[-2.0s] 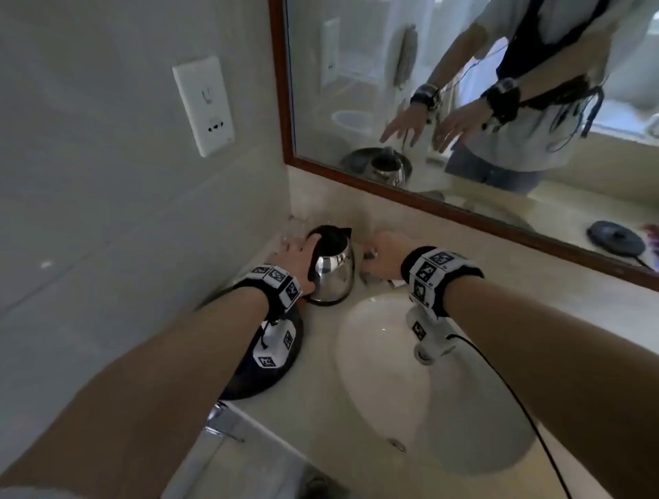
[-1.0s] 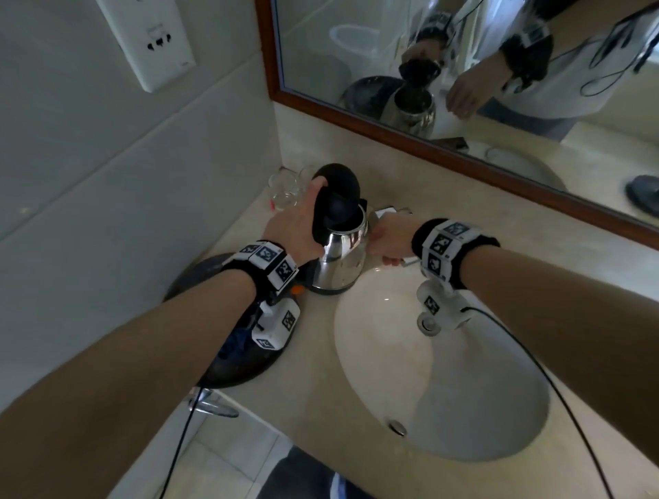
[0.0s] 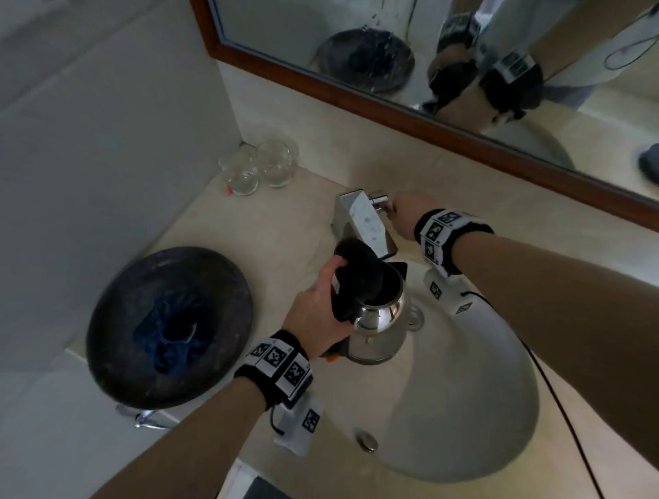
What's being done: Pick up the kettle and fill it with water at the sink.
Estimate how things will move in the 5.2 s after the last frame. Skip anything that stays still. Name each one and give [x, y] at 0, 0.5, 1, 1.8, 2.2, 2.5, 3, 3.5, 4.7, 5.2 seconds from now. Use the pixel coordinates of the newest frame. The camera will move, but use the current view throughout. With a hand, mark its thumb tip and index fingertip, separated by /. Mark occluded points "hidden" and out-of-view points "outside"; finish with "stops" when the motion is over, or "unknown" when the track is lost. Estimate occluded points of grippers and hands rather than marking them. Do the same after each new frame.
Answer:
steel electric kettle with black lid: [372, 313] [379, 295] [382, 294] stops
left hand: [355, 317]/[345, 259] [356, 300]/[347, 243] [360, 295]/[351, 238] [364, 293]/[353, 235] [360, 295]/[351, 236] [363, 294]/[350, 236] [359, 296]/[347, 236] [361, 295]/[350, 235] stops

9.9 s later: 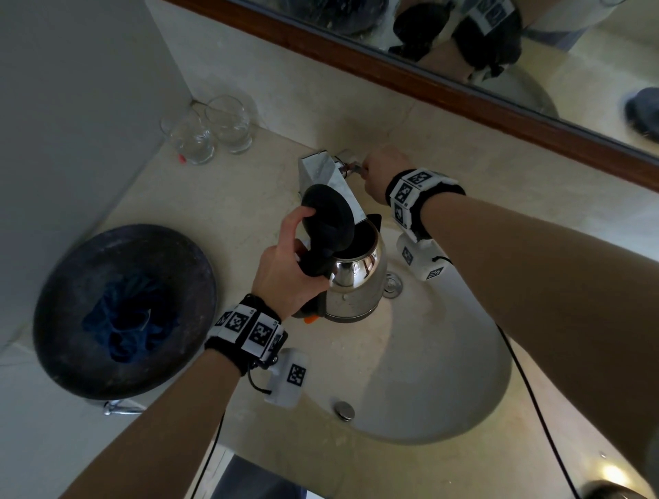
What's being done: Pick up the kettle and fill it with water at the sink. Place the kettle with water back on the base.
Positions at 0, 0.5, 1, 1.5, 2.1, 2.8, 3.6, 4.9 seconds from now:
steel electric kettle with black lid: [350, 269] [350, 267] [348, 267] [348, 268] [347, 269] [348, 271] [368, 310] outside
left hand: [332, 272]/[311, 209] [330, 273]/[310, 208] [327, 271]/[308, 209] [328, 273]/[308, 212] [326, 274]/[308, 213] [328, 276]/[313, 215] [343, 322]/[365, 268] outside
right hand: [371, 174]/[371, 176] [372, 174]/[373, 175] [370, 175]/[370, 176] [371, 173]/[372, 173] [371, 174]/[372, 175] [364, 182]/[364, 185] [415, 282]/[400, 281] outside

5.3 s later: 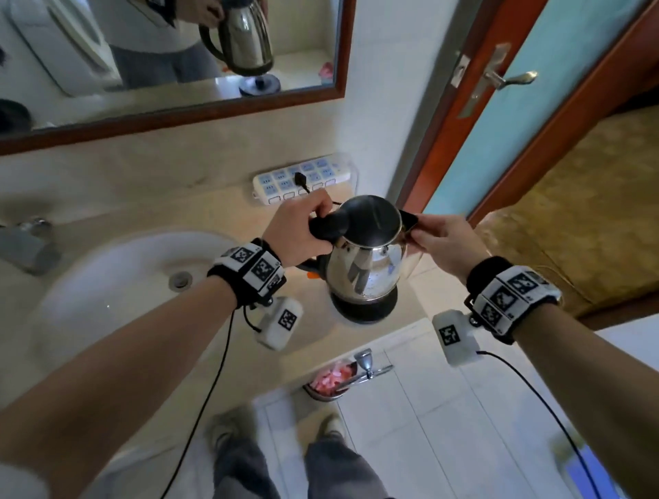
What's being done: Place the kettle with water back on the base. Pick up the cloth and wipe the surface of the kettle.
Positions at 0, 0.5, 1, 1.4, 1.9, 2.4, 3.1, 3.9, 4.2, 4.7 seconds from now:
steel electric kettle with black lid: [362, 253] [368, 273] [370, 274] [368, 275] [366, 283] stops
dark blue cloth: outside outside outside outside outside outside outside [151, 206] [417, 214] [408, 276]
left hand: [328, 246]/[320, 221] [343, 272]/[338, 251] [349, 278]/[343, 257] [350, 278]/[342, 256] [330, 293]/[331, 241] outside outside [76, 253]/[91, 216] [338, 233]/[351, 214] [416, 243]/[429, 236]
right hand: [411, 234]/[394, 224] [417, 258]/[402, 250] [415, 256]/[401, 244] [415, 257]/[400, 244] [415, 234]/[405, 206] [30, 118]/[35, 122] outside [126, 202]/[134, 183] [421, 205]/[427, 192] [416, 280]/[415, 266]

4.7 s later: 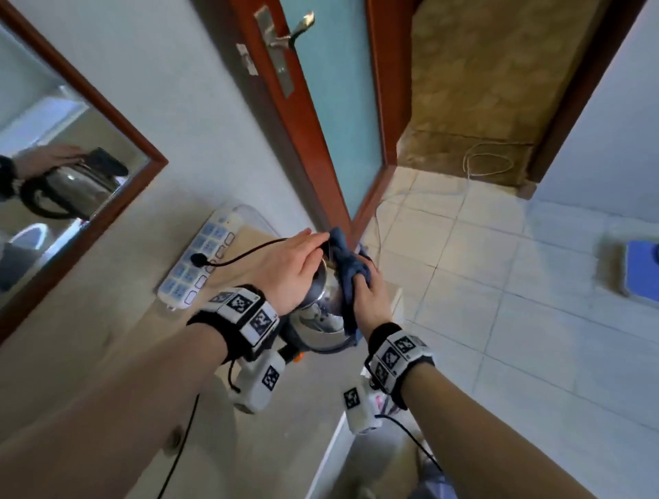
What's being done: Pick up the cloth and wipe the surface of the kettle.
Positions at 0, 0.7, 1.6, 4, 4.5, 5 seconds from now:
dark blue cloth: [348, 272] [357, 279] [319, 350] hidden [345, 262] [325, 341]
right hand: [351, 275]/[345, 259] [362, 282]/[351, 270] [302, 362]/[306, 361] unknown

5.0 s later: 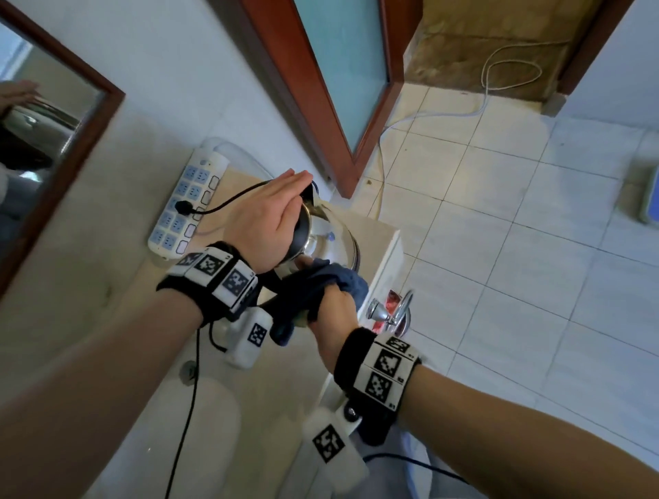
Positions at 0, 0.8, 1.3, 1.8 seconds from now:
steel electric kettle with black lid: [319, 242] [316, 262] [316, 262] hidden
dark blue cloth: [314, 291] [220, 252] outside outside
left hand: [293, 194]/[306, 170] [248, 301]/[194, 172] outside outside
right hand: [321, 282]/[308, 284] [209, 207]/[203, 228] outside outside

